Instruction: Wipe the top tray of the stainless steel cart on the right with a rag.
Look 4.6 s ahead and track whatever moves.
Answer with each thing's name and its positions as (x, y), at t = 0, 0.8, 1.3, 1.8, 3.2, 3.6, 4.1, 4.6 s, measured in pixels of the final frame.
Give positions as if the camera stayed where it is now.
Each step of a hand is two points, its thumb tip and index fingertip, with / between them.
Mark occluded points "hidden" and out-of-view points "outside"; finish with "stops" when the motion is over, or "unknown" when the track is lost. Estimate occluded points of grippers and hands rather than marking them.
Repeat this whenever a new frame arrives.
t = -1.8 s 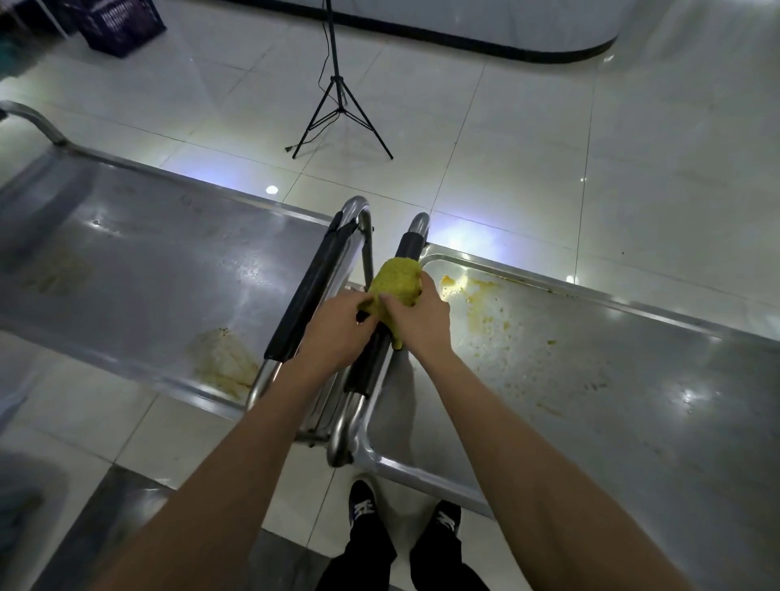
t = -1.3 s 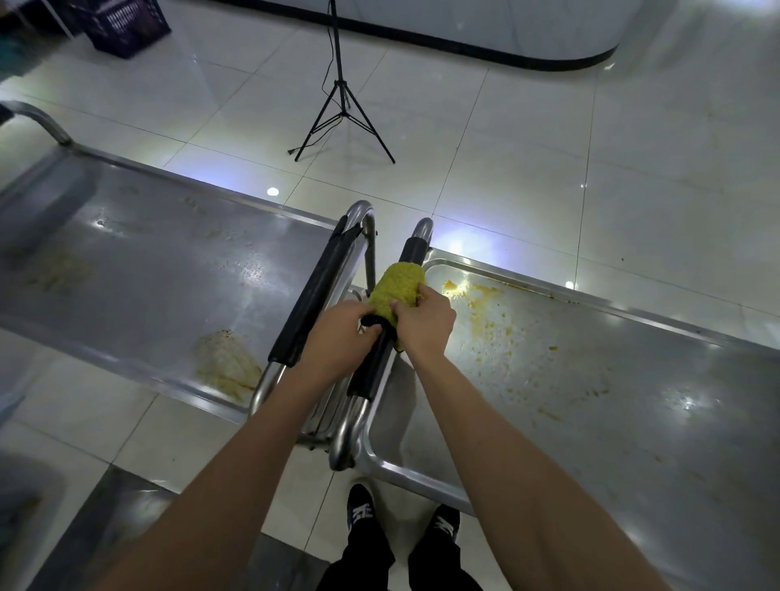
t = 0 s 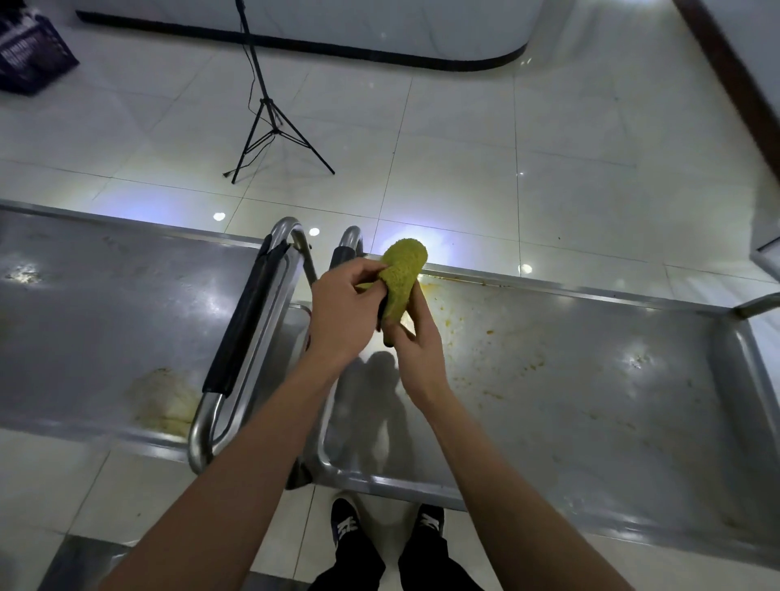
yellow rag with black trim: (400, 280) (424, 327) (428, 294) (415, 257) (390, 276) (441, 282) (468, 293) (510, 296)
left hand: (386, 277)/(393, 266) (418, 317)/(422, 310) (395, 325)/(391, 305) (389, 334)/(376, 311) (385, 339)/(367, 318) (398, 334)/(376, 316) (440, 345)/(423, 334) (442, 349)/(426, 335)
right hand: (385, 319)/(405, 274) (434, 350)/(437, 308) (434, 308)/(434, 276) (436, 292)/(428, 252) (381, 292)/(379, 270) (432, 293)/(433, 272) (457, 302)/(460, 282) (497, 304)/(503, 285)

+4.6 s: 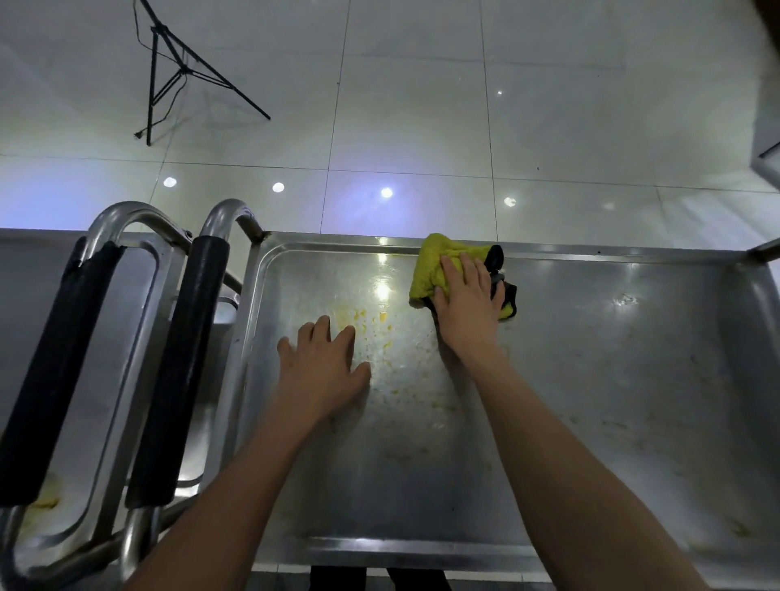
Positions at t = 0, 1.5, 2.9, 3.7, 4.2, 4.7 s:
yellow rag with black trim: (458, 274) (450, 283) (330, 323) (483, 338) (333, 350) (294, 365)
left hand: (367, 362)/(349, 341) (362, 377)/(345, 331) (313, 415)/(273, 367) (307, 411)/(277, 369) (297, 434)/(270, 387) (286, 454)/(262, 411)
right hand: (442, 287)/(449, 258) (438, 300)/(438, 270) (315, 344)/(311, 312) (462, 352)/(472, 319) (314, 372)/(314, 338) (280, 387)/(273, 355)

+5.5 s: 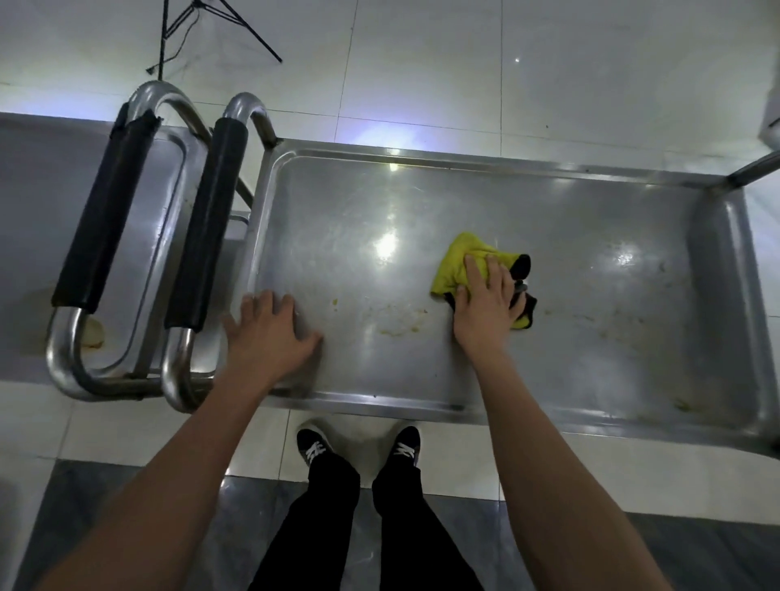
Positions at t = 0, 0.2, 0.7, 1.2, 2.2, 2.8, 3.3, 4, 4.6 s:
yellow rag with black trim: (480, 279) (459, 280) (310, 289) (357, 301) (436, 340) (298, 344) (364, 366) (506, 387) (484, 373)
left hand: (319, 330)/(289, 302) (317, 342)/(291, 308) (291, 365)/(266, 340) (280, 370)/(261, 351) (330, 429)/(329, 404) (286, 449)/(286, 436) (304, 451)/(304, 427) (331, 460)/(331, 437) (342, 427)/(332, 429)
right hand: (463, 289)/(472, 258) (441, 291)/(449, 261) (292, 309)/(288, 280) (345, 320)/(340, 292) (417, 355)/(422, 324) (279, 363)/(273, 334) (352, 387)/(347, 358) (496, 406)/(498, 375) (475, 390)/(477, 363)

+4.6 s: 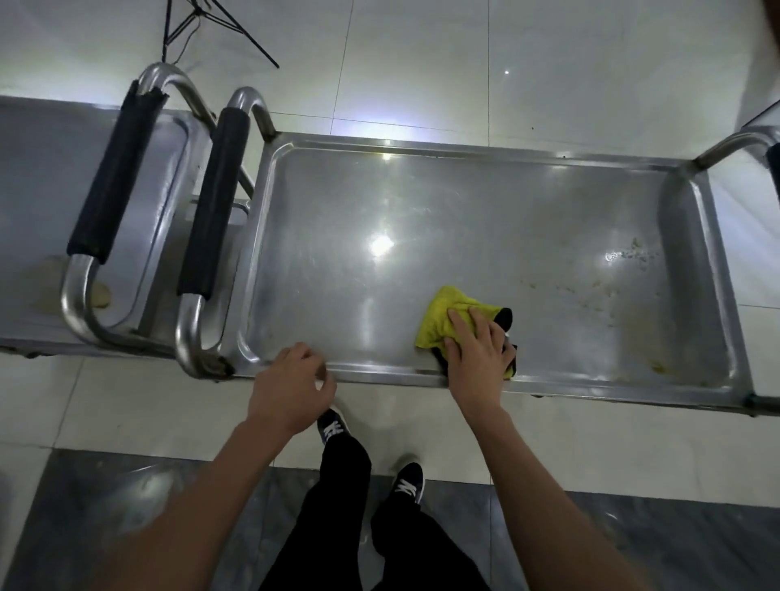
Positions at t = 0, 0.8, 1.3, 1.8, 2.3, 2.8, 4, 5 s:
yellow rag with black trim: (462, 327) (308, 228) (311, 203) (298, 153) (282, 172) (289, 250) (291, 261) (316, 250)
left hand: (329, 373)/(320, 376) (291, 280)/(276, 255) (281, 225)/(273, 202) (266, 209)/(262, 185) (249, 213)/(251, 186) (258, 213)/(255, 190) (254, 209)/(256, 180) (267, 240)/(267, 207)
right hand: (453, 342)/(455, 318) (313, 252)/(309, 226) (316, 231)/(312, 206) (305, 175)/(298, 149) (282, 201)/(272, 182) (281, 292)/(275, 262) (289, 290)/(280, 266) (323, 271)/(310, 253)

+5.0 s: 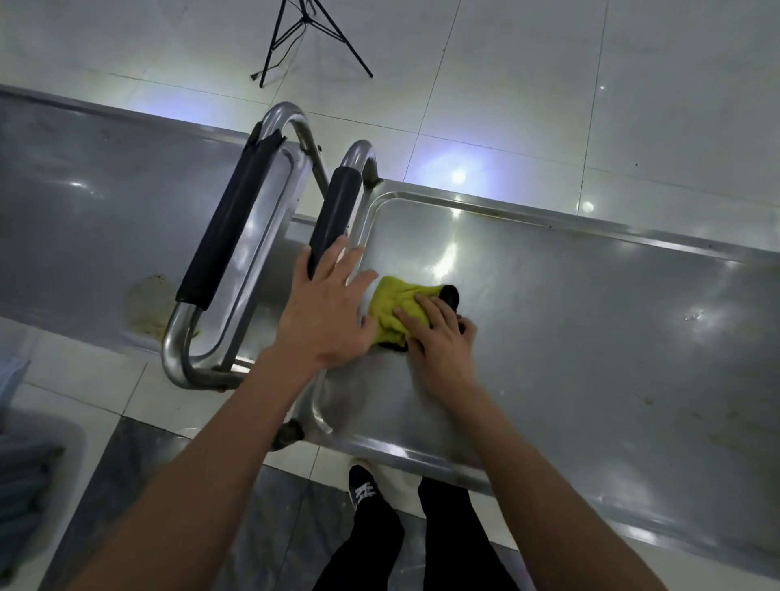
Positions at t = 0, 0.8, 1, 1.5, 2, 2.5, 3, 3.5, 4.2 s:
yellow rag with black trim: (408, 312) (444, 260) (430, 331) (417, 430) (457, 325) (494, 215) (491, 288) (475, 422) (526, 227)
left hand: (370, 314)/(371, 272) (374, 384)/(377, 361) (364, 399)/(378, 376) (370, 403)/(376, 382) (382, 382)/(370, 374) (415, 328)/(406, 337) (418, 326)/(413, 323) (421, 332)/(412, 321) (424, 337)/(415, 310)
right hand: (413, 337)/(401, 314) (448, 284)/(439, 261) (436, 360)/(426, 333) (420, 462)/(410, 433) (462, 351)/(451, 324) (499, 233)/(491, 211) (495, 312)/(486, 288) (481, 455)/(468, 421) (530, 247)/(520, 223)

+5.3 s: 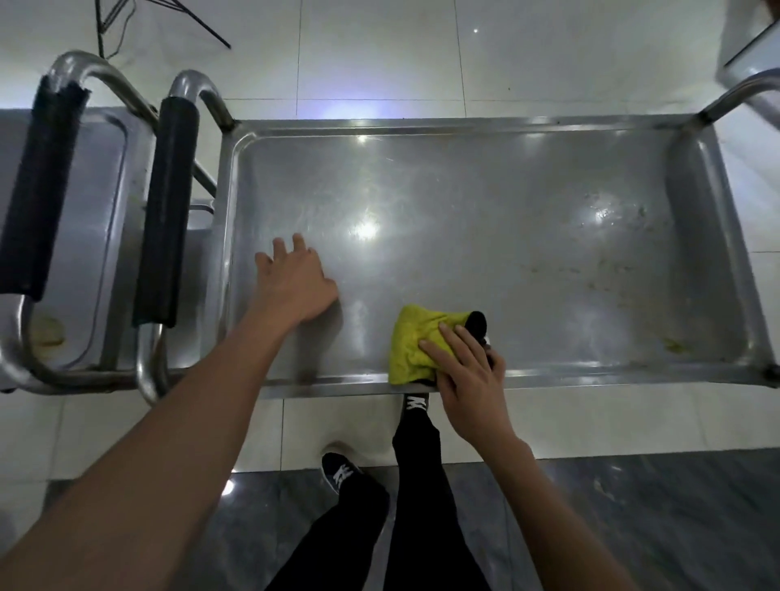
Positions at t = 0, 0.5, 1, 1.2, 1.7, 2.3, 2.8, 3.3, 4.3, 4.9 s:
yellow rag with black trim: (434, 345) (447, 233) (456, 126) (463, 131) (470, 285) (467, 341) (568, 222) (535, 139) (537, 148) (635, 146)
left hand: (322, 282)/(306, 263) (322, 275)/(302, 268) (322, 251)/(300, 243) (330, 248)/(302, 240) (330, 262)/(306, 252) (389, 304)/(377, 298) (480, 229)/(470, 211) (503, 182)/(491, 189) (493, 193)/(479, 194) (502, 192)/(482, 193)
right hand: (442, 370)/(426, 344) (453, 255)/(441, 231) (464, 141)/(450, 123) (471, 148)/(457, 131) (477, 309)/(463, 286) (475, 373)/(464, 339) (568, 238)/(580, 212) (541, 130)/(543, 129) (535, 164)/(530, 140) (630, 161)/(629, 137)

